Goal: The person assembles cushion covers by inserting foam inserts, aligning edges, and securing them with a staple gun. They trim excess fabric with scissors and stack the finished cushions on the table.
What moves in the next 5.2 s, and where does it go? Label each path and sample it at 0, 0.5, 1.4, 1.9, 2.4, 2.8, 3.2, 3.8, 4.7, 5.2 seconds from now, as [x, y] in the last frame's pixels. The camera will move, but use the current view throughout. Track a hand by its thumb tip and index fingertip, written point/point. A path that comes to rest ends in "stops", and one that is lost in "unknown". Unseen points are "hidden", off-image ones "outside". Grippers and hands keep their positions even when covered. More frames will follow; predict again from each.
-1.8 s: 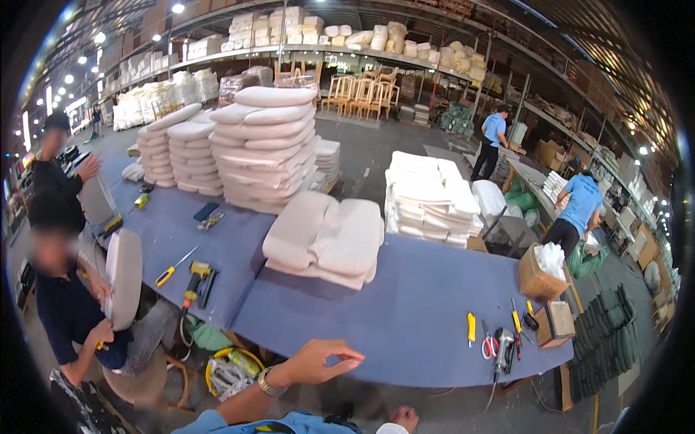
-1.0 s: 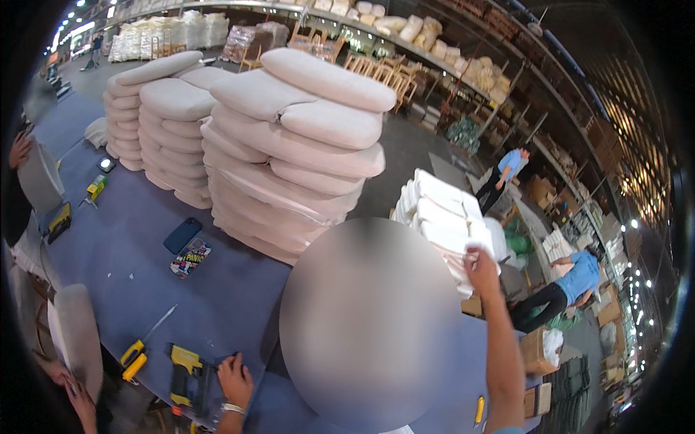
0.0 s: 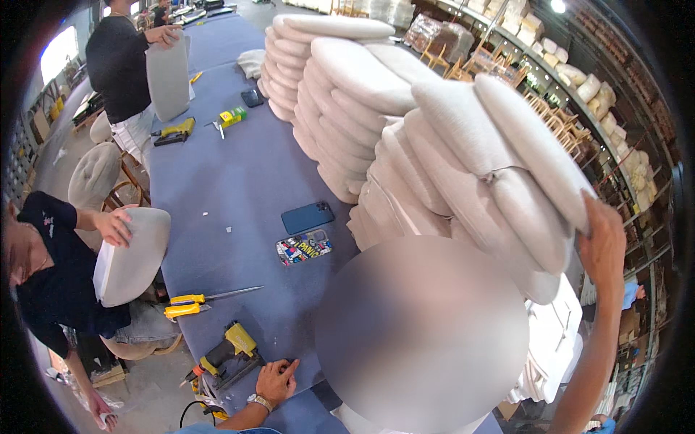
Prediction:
light gray fabric-covered cushion: [534, 150] hidden outside outside outside outside outside outside outside outside
left hand: [291, 379]/[299, 363] [291, 360]/[295, 349] outside outside outside unknown

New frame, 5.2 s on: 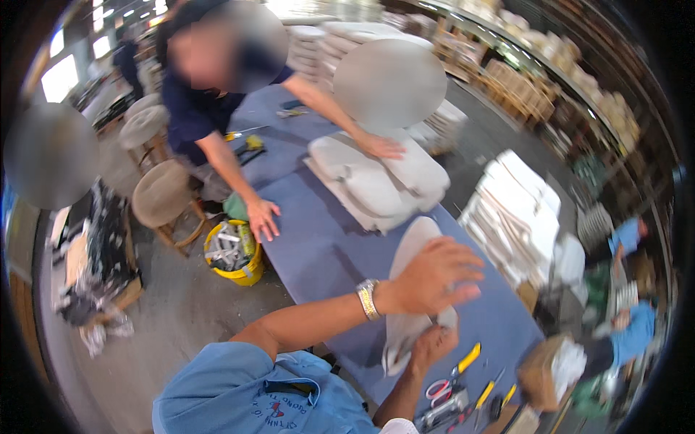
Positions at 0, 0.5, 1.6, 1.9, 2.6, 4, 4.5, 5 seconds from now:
light gray fabric-covered cushion: [415, 298] [441, 295] [434, 296] [441, 299] [432, 292] [437, 306] [427, 303] [437, 305]
left hand: [472, 290]/[476, 273] [458, 289]/[466, 245] [461, 284]/[463, 256] [472, 288]/[472, 270] [468, 253]/[460, 264] [487, 285]/[488, 265] [474, 275]/[473, 248] [469, 308]/[473, 272]
right hand: [441, 319]/[435, 310] [457, 297]/[459, 294] [487, 258]/[479, 263] [492, 261]/[484, 275] [456, 289]/[476, 272] [514, 261]/[497, 260] [498, 256]/[483, 241] [506, 272]/[486, 264]

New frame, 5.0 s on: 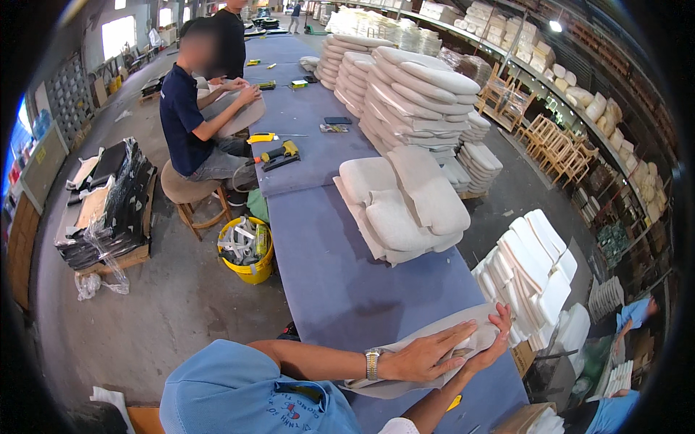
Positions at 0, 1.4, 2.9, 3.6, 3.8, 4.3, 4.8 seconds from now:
light gray fabric-covered cushion: [429, 349] [433, 354] [405, 346] [410, 345] [409, 347] [413, 348] [412, 355]
left hand: [460, 360]/[473, 325] [442, 353]/[460, 339] [438, 327]/[453, 322] [438, 323]/[451, 321] [439, 325]/[451, 323] [445, 333]/[455, 331] [452, 338]/[452, 342]
right hand: [506, 333]/[489, 321] [527, 327]/[506, 319] [450, 335]/[442, 338] [444, 338]/[450, 331] [442, 339]/[446, 335] [455, 334]/[456, 338] [454, 342]/[446, 352]

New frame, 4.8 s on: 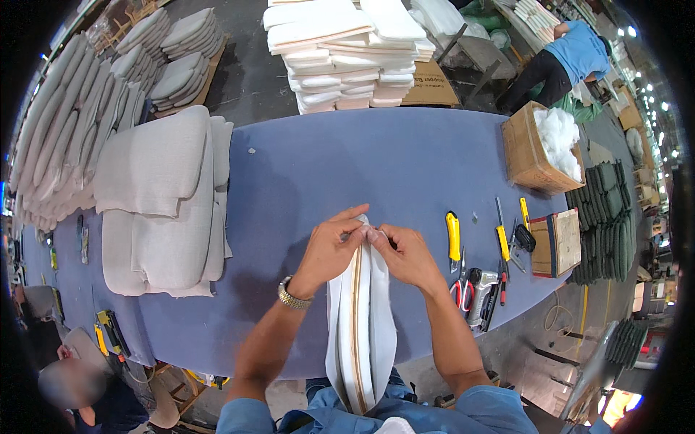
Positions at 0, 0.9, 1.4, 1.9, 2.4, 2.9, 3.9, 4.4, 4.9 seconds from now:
light gray fabric-covered cushion: [361, 309] [362, 293] [358, 300] [362, 299] [355, 291] [352, 285] [351, 293] [348, 292] [355, 294]
silver pneumatic staple gun: [482, 296] [482, 296] [482, 296] [488, 280] [501, 287] [417, 258] [405, 242] [396, 261] [406, 232]
left hand: [363, 231]/[370, 227] [361, 258]/[370, 254] [364, 223]/[376, 215] [349, 247]/[347, 221] [363, 248]/[362, 213] [365, 248]/[365, 212] [356, 203]/[371, 209] [362, 190]/[377, 222] [364, 185]/[383, 207]
right hand: [371, 234]/[380, 244] [357, 280]/[371, 290] [348, 278]/[361, 287] [462, 288]/[474, 282] [493, 294]/[497, 287] [416, 278]/[402, 230] [400, 268]/[386, 218] [393, 285]/[378, 225] [400, 263]/[377, 211]

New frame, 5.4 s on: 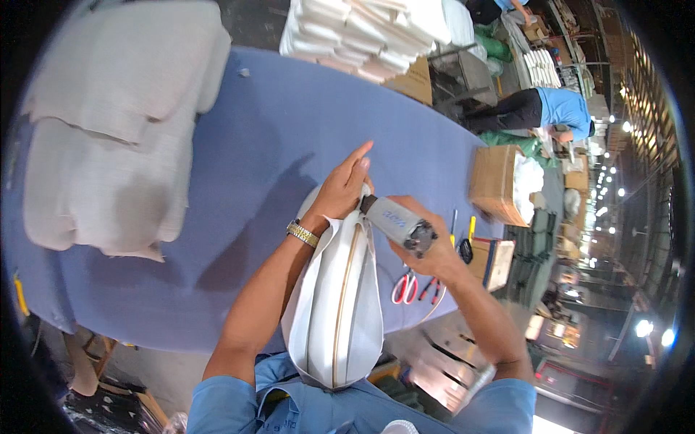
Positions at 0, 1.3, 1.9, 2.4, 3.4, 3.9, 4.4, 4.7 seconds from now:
light gray fabric-covered cushion: [332, 288] [349, 420] outside outside [188, 370] [249, 391] outside outside
silver pneumatic staple gun: [399, 225] [360, 283] stops
left hand: [368, 161]/[371, 147] [372, 418]/[373, 425] outside/[282, 428] outside outside [146, 383]/[125, 355] outside outside
right hand: [392, 244]/[387, 201] [410, 389]/[371, 355] outside/[327, 406] [356, 418]/[276, 372] [290, 268]/[263, 265] [399, 385]/[415, 346] outside outside

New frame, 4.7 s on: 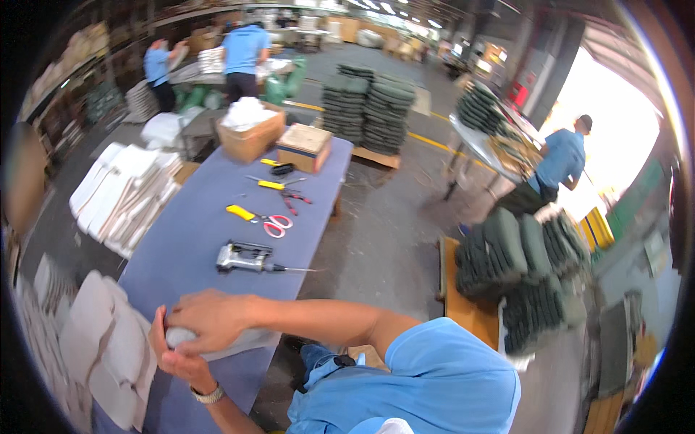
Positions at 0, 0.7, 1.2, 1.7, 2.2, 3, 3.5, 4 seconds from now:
light gray fabric-covered cushion: [217, 339] [228, 352] [188, 273] [222, 299] [217, 284] [175, 272] [173, 262] [183, 260]
left hand: [165, 354]/[162, 313] [228, 353]/[228, 341] [190, 284]/[174, 283] [218, 290]/[195, 299] [170, 280]/[174, 277] [158, 279]/[164, 271] [164, 269]/[180, 262] [163, 260]/[165, 253]
right hand: [188, 356]/[174, 330] [199, 339]/[193, 339] [204, 281]/[196, 280] [201, 283]/[194, 273] [174, 267]/[162, 260] [165, 266]/[167, 266] [171, 250]/[177, 256] [179, 241]/[185, 247]

